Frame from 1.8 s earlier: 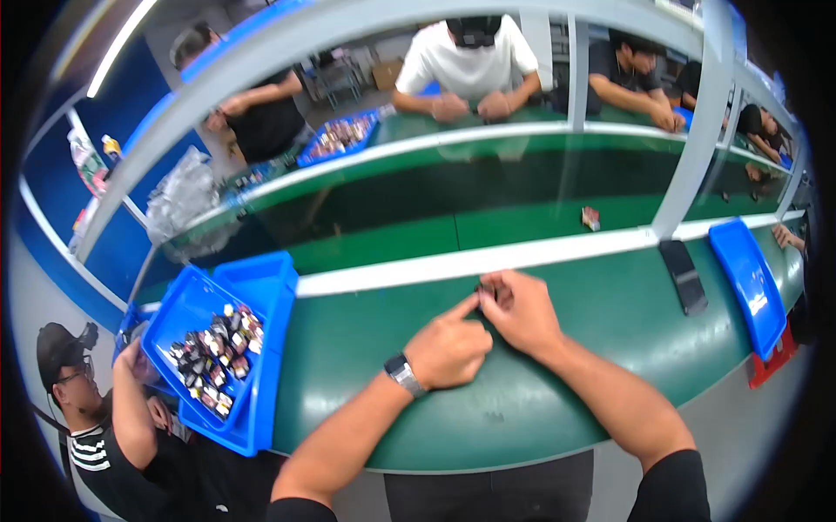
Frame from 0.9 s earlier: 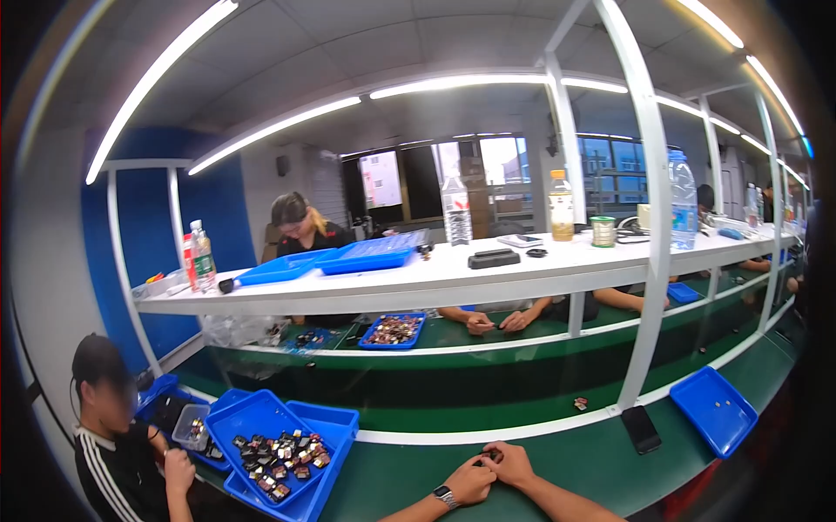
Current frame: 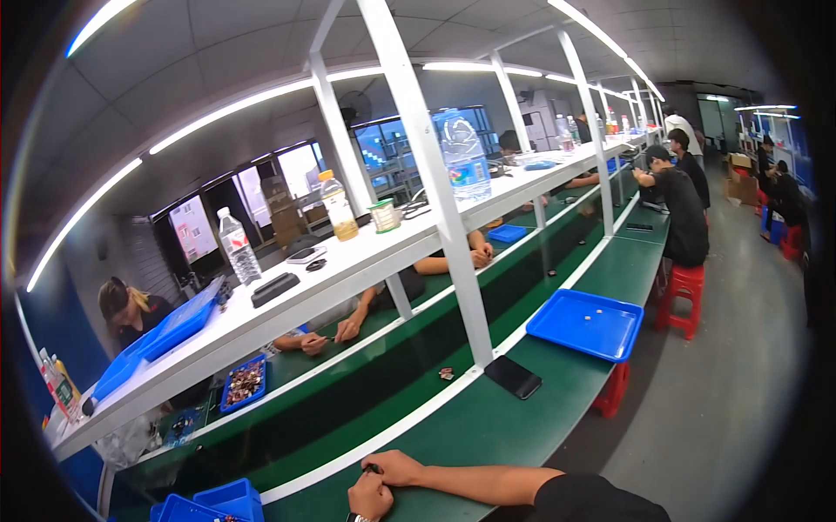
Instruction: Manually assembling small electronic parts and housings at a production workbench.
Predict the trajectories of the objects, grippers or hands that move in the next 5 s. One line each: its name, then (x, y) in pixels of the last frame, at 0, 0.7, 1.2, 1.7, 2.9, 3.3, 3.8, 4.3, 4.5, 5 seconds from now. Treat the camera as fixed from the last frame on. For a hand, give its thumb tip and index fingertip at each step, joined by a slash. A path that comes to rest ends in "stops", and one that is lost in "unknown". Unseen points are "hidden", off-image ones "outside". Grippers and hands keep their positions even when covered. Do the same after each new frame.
small black electronic module: (372, 468) (371, 471) (403, 433) hidden hidden hidden (422, 438) (362, 384) (363, 383) (356, 380)
black tweezers: hidden hidden hidden hidden (524, 185) (577, 200) (373, 433) (304, 412) (316, 429) (342, 428)
left hand: (380, 485)/(380, 486) (380, 485)/(378, 490) (378, 488)/(374, 495) (399, 504)/(393, 484) outside/(389, 506) (405, 511)/(396, 495) (363, 442)/(364, 412) (309, 418)/(310, 404) (329, 424)/(325, 415) (354, 425)/(350, 415)
right hand: (368, 476)/(360, 466) (368, 475)/(361, 466) (402, 429)/(401, 423) (567, 214)/(569, 219) (533, 181)/(535, 180) (576, 214)/(574, 216) (398, 441)/(398, 442) (345, 399)/(331, 364) (338, 391)/(336, 372) (348, 365)/(342, 361)

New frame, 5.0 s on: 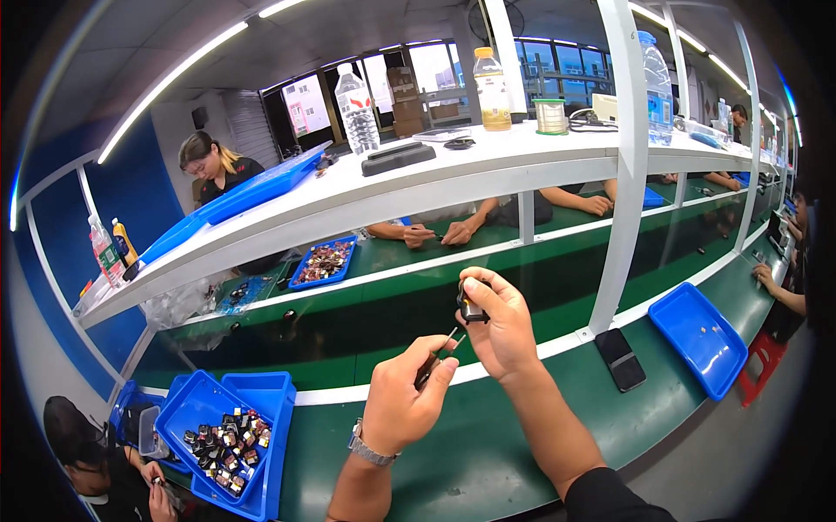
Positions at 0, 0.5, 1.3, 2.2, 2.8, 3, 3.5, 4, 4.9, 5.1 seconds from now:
small black electronic module: (472, 303) (468, 325) (467, 331) (476, 333) (473, 340) (465, 352) (458, 362) (481, 342) (470, 350) (467, 350)
black tweezers: (432, 361) (425, 367) (421, 364) (450, 358) (453, 350) (454, 351) (455, 354) (456, 357) (450, 353) (448, 352)
left hand: (450, 362)/(449, 347) (439, 363)/(438, 339) (440, 365)/(437, 343) (449, 372)/(443, 354) (439, 381)/(433, 372) (431, 388)/(426, 378) (413, 393)/(410, 386) (435, 386)/(433, 353) (422, 389)/(424, 350) (420, 390)/(423, 352)
right hand: (469, 280)/(462, 271) (461, 299)/(448, 306) (464, 320)/(467, 304) (482, 336)/(488, 320) (476, 345)/(482, 335) (467, 350)/(470, 347) (460, 358)/(473, 363) (480, 344)/(497, 338) (470, 350)/(480, 345) (468, 350)/(478, 345)

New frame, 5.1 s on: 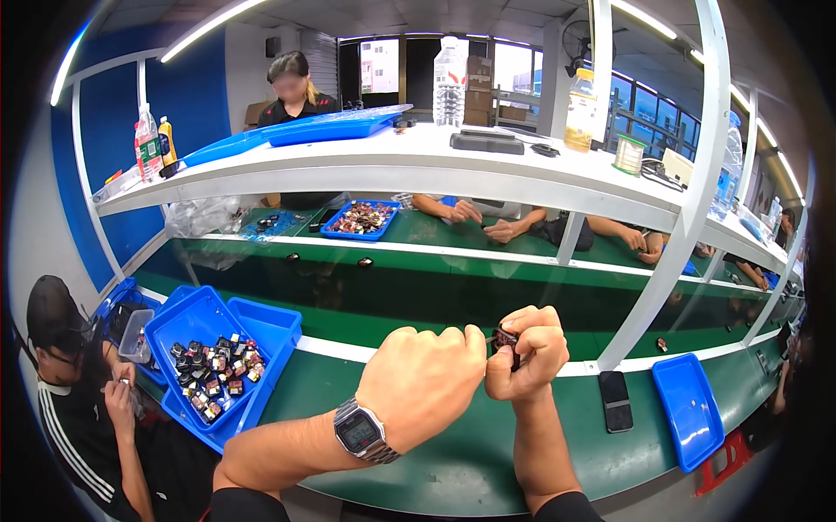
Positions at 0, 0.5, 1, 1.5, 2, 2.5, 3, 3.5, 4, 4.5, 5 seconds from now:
black tweezers: (487, 341) (484, 338) (487, 336) (476, 337) (465, 338) (484, 335) (481, 334) (474, 334) (454, 331) (469, 338) (470, 337)
left hand: (449, 369)/(462, 333) (444, 366)/(461, 326) (449, 363)/(463, 324) (456, 357)/(460, 328) (433, 358)/(435, 339) (448, 360)/(461, 324) (444, 359)/(460, 320) (436, 359)/(455, 320) (409, 342)/(436, 317) (420, 349)/(449, 327) (421, 350)/(446, 321)
right hand: (505, 344)/(519, 342) (510, 340)/(521, 339) (502, 338)/(514, 338) (495, 337)/(505, 345) (503, 341)/(514, 342) (504, 338)/(518, 338) (499, 338)/(511, 337) (497, 339)/(507, 338) (469, 337)/(479, 332) (480, 345)/(489, 330) (491, 343)/(501, 334)

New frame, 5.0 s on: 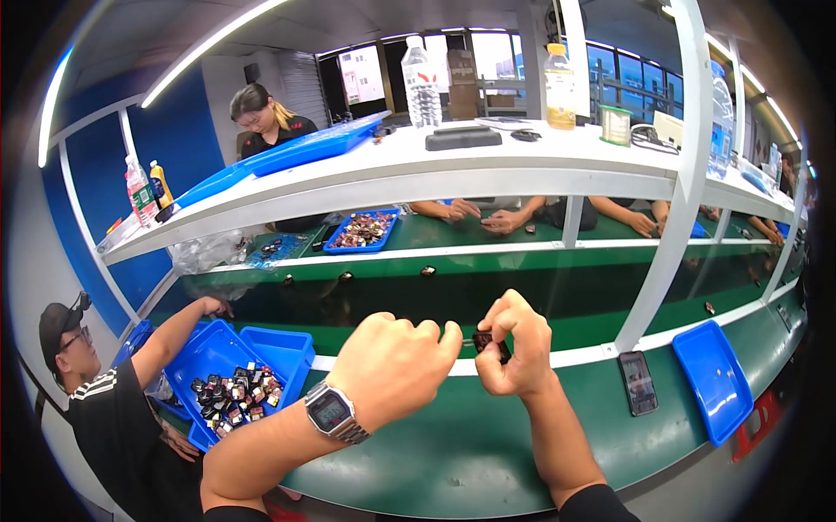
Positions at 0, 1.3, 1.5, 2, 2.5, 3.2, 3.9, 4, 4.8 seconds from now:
small black electronic module: (489, 343) (474, 352) (479, 352) (476, 351) (480, 350) (474, 327) (486, 388) stops
black tweezers: (464, 343) (454, 355) (452, 357) (447, 358) (450, 354) (409, 401) (402, 399) stops
left hand: (421, 360)/(442, 328) (429, 375)/(432, 361) (423, 379)/(433, 362) (421, 378)/(430, 363) (421, 377)/(434, 360) (415, 401)/(415, 392) (476, 393)/(480, 382) (475, 394)/(479, 383) (475, 398)/(477, 389)
right hand: (492, 345)/(498, 336) (482, 354)/(483, 347) (484, 354)/(487, 349) (477, 352)/(485, 350) (481, 349)/(490, 348) (484, 324)/(491, 316) (487, 387)/(495, 377) stops

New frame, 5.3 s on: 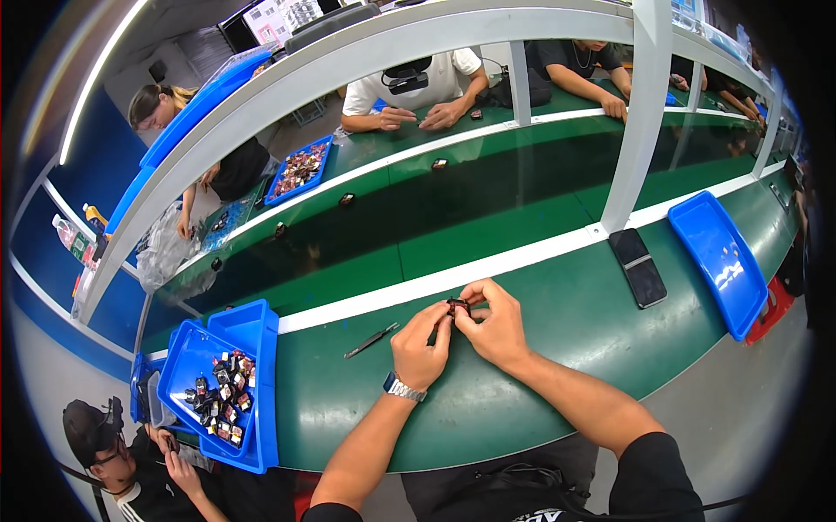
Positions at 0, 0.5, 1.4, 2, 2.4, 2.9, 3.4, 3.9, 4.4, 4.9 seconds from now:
small black electronic module: (457, 308) (456, 311) (463, 307) (458, 310) (451, 314) (449, 316) (448, 316) (443, 322) (438, 324) (445, 321)
black tweezers: (371, 341) (371, 341) (383, 336) (430, 342) stops
left hand: (448, 318)/(447, 308) (447, 318)/(447, 309) (394, 333)/(385, 319) (439, 338)/(434, 320) (441, 336)/(433, 322) (439, 336)/(433, 323) stops
right hand: (459, 307)/(465, 296) (456, 312)/(462, 303) (463, 304)/(467, 292) (455, 307)/(461, 296) (452, 314)/(455, 300) (451, 316)/(454, 304) (450, 318)/(452, 305) (444, 325)/(446, 311) (440, 332)/(439, 313) (449, 323)/(448, 308)

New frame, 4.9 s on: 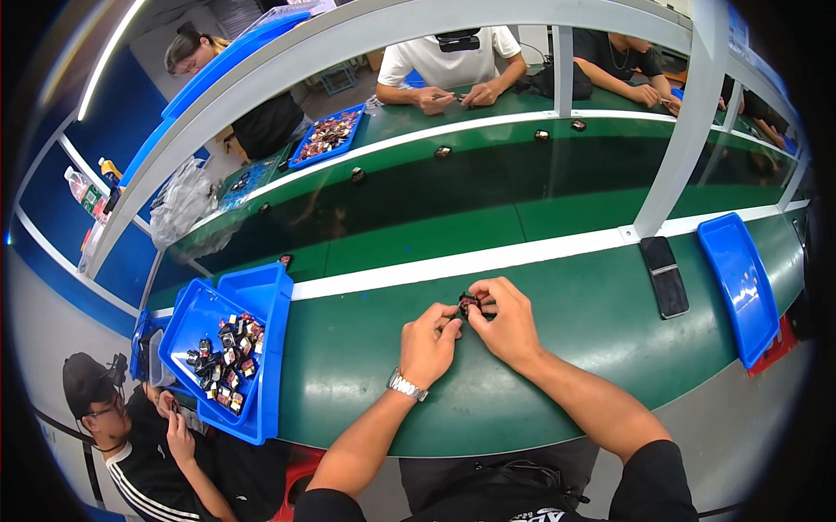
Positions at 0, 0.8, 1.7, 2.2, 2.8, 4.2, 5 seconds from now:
small black electronic module: (469, 304) (472, 301) (473, 300) (469, 307) (463, 309) (463, 314) (454, 322)
black tweezers: (447, 321) (447, 325) (405, 313) (393, 325) stops
left hand: (456, 320)/(455, 311) (456, 323)/(455, 313) (414, 312)/(410, 298) (456, 322)/(459, 303) (449, 316)/(446, 296) (452, 323)/(452, 305) (450, 321)/(450, 305)
right hand: (472, 307)/(473, 291) (474, 302)/(476, 290) (477, 299)/(479, 289) (473, 303)/(475, 290) (470, 305)/(470, 294) (464, 316)/(460, 295) (461, 322)/(452, 306)

